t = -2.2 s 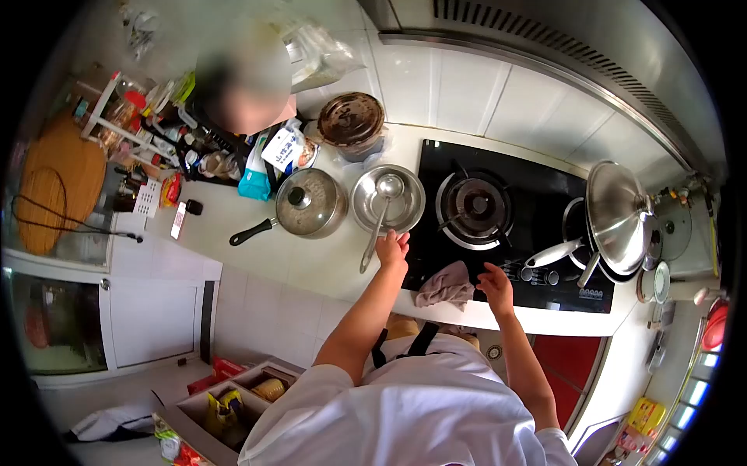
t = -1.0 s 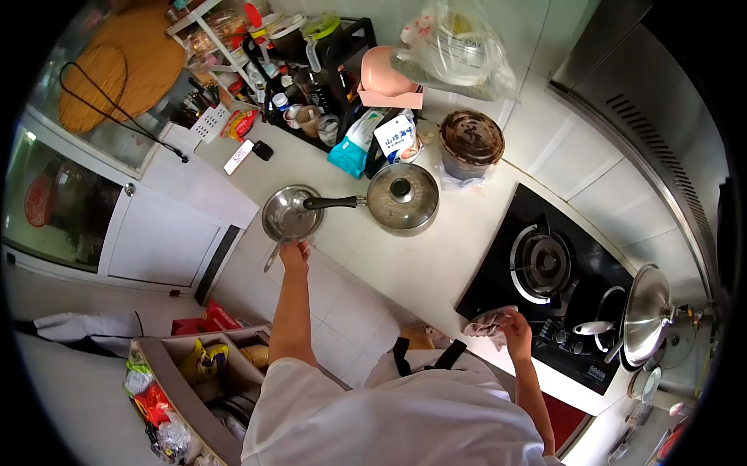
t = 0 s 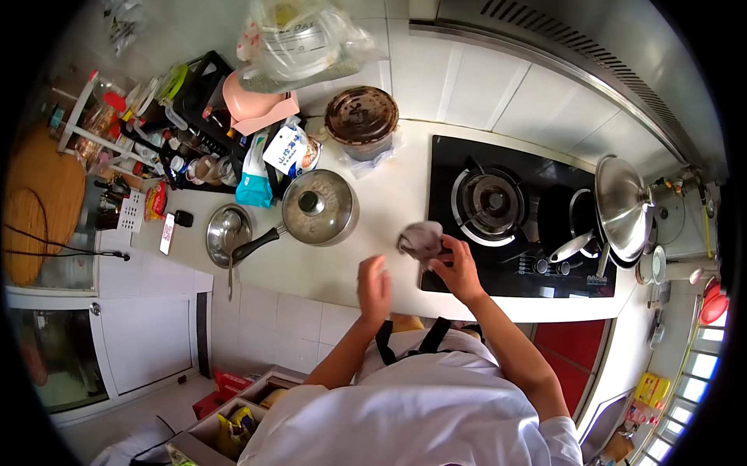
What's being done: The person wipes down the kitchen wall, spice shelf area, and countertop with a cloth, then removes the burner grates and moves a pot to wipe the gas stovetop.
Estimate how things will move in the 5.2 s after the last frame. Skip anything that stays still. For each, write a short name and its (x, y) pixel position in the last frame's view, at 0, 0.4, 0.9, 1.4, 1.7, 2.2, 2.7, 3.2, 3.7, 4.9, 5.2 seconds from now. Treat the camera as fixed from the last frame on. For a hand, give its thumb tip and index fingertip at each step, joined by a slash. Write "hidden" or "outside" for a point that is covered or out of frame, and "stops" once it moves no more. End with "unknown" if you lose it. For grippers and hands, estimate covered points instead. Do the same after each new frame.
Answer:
grey-pink cloth: (421, 242) (398, 194) (421, 164) (422, 135) (414, 203) (379, 256) (438, 180) (434, 230) (462, 234) (411, 275) (392, 292)
black round burner grate: (488, 203) (488, 203) (488, 203) (488, 203) (488, 203) (488, 203) (488, 203) (488, 203) (492, 206) (445, 228) (425, 246)
left hand: (387, 271)/(381, 255) (416, 214)/(405, 187) (427, 182)/(423, 159) (426, 154)/(426, 133) (413, 226)/(424, 207) (389, 278)/(392, 258) (438, 197)/(445, 176) (429, 226)/(434, 220) (467, 229)/(455, 225) (416, 269)/(405, 268) (396, 286)/(383, 288)
right hand: (435, 264)/(441, 242) (487, 309)/(494, 291) (500, 313)/(519, 291) (504, 314)/(517, 289) (507, 301)/(513, 284) (510, 302)/(516, 278) (513, 302)/(515, 279) (511, 287)/(524, 267) (518, 238)/(520, 235) (481, 267)/(484, 257) (459, 280)/(460, 271)

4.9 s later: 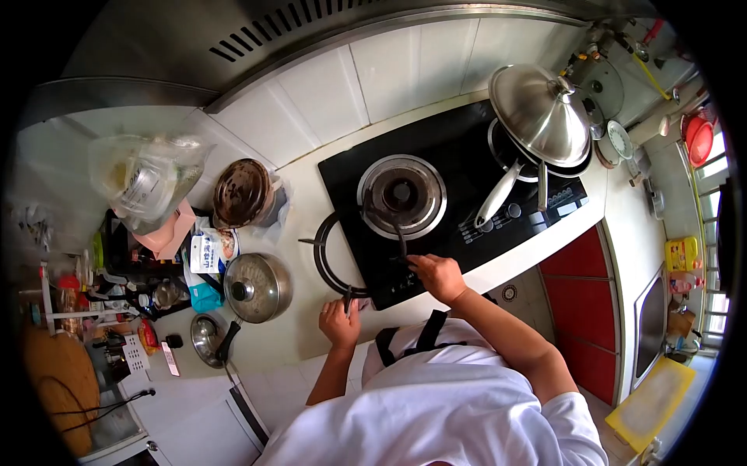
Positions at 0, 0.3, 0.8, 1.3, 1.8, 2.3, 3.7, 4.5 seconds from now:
grey-pink cloth: (358, 304) (354, 324) (355, 322) (347, 332) (339, 342) (351, 324) (369, 294) (426, 158)
black round burner grate: (358, 250) (353, 275) stops
dark burner cap ring: (402, 193) (402, 193) (402, 193) (401, 191) (419, 177) (445, 197) (402, 193) (403, 192)
left hand: (356, 299)/(348, 302) (351, 320)/(342, 326) (349, 317)/(341, 322) (353, 323)/(339, 319) (343, 337)/(335, 333) (346, 318)/(341, 315) (367, 291)/(363, 287) (423, 162)/(430, 157)
right hand: (412, 267)/(410, 256) (402, 288)/(399, 278) (402, 266)/(402, 256) (403, 225)/(401, 213) (414, 207)/(418, 191) (440, 226)/(446, 213) (411, 222)/(406, 212) (446, 246)/(445, 230)

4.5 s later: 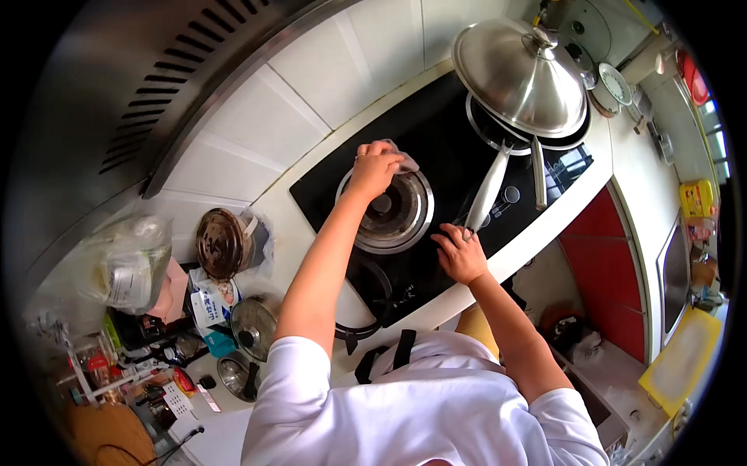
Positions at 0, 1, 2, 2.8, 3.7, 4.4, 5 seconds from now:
grey-pink cloth: (398, 158) (350, 225) (414, 170) (385, 233) (363, 225) (399, 231) (411, 223)
left hand: (396, 164)/(403, 156) (342, 208)/(340, 205) (431, 202)/(430, 198) (364, 240)/(364, 233) (364, 238)/(347, 229) (417, 254)/(387, 245) (424, 260)/(415, 241)

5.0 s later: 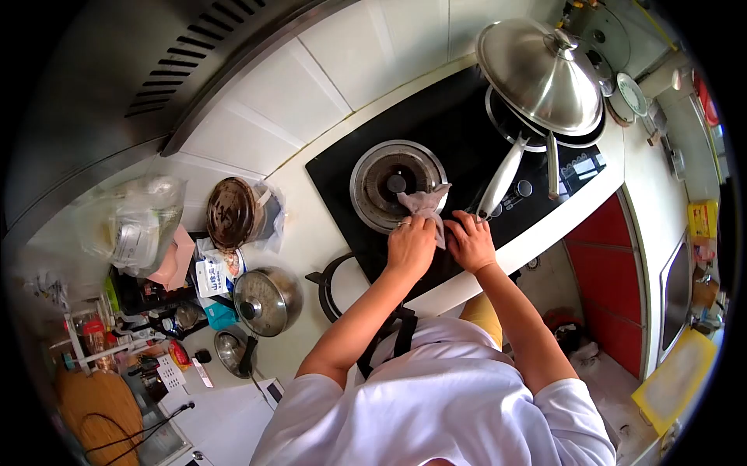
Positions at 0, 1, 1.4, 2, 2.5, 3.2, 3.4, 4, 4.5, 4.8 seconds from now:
grey-pink cloth: (425, 206) (422, 221) (428, 193) (429, 205) (430, 204) (433, 176) (451, 155) (427, 144) (392, 115) (357, 143)
left hand: (434, 244)/(427, 224) (427, 234)/(424, 224) (449, 208)/(444, 198) (438, 224)/(438, 216) (439, 221)/(439, 219) (454, 185)/(451, 182) (441, 153)/(438, 149) (418, 153)/(426, 145) (389, 119)/(391, 102) (358, 131)/(360, 125)
right hand: (452, 238)/(447, 221) (458, 232)/(458, 210) stops

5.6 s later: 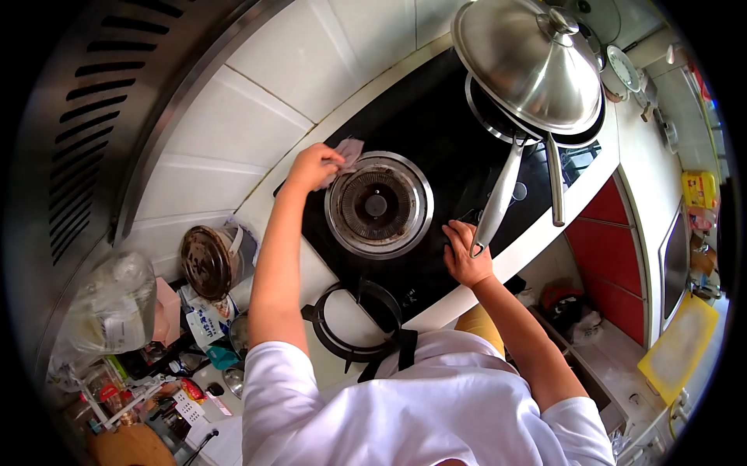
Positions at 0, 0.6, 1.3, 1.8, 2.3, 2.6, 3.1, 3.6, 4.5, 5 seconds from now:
grey-pink cloth: (342, 157) (390, 156) (333, 186) (340, 238) (369, 154) (392, 153) (421, 163) (424, 162) (421, 204) (379, 241)
left hand: (332, 169)/(339, 161) (373, 164)/(382, 162) (333, 202)/(335, 194) (336, 225)/(333, 219) (359, 162)/(363, 158) (410, 168)/(407, 165) (411, 165)/(413, 166) (412, 166)/(415, 167) (438, 209)/(429, 198) (392, 251)/(392, 250)

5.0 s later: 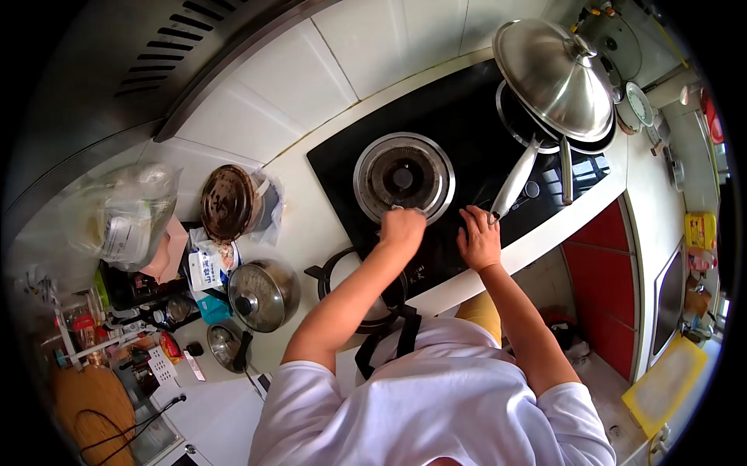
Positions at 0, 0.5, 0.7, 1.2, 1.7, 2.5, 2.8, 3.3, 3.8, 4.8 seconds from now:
grey-pink cloth: (400, 213) (389, 228) (332, 212) (316, 306) (317, 296) (388, 258) (362, 240) (341, 258) (360, 238) (371, 233)
black round burner grate: (362, 288) (362, 288) (362, 288) (360, 289) (381, 287) (348, 285) (362, 265) (398, 203) (402, 180) (402, 184)
left hand: (411, 223)/(410, 224) (388, 214)/(391, 208) (325, 207)/(322, 200) (303, 304)/(297, 298) (300, 292)/(299, 285) (376, 246)/(384, 246) (336, 241)/(351, 224) (320, 260)/(327, 249) (346, 231)/(350, 220) (368, 231)/(357, 213)
right hand: (462, 229)/(463, 210) (462, 230)/(462, 210) (462, 228)/(462, 210) (392, 288)/(400, 258) (427, 291)/(420, 265) (403, 306)/(399, 285) (414, 292)/(408, 270) (439, 233)/(441, 224) (440, 198)/(447, 184) (434, 197)/(453, 180)

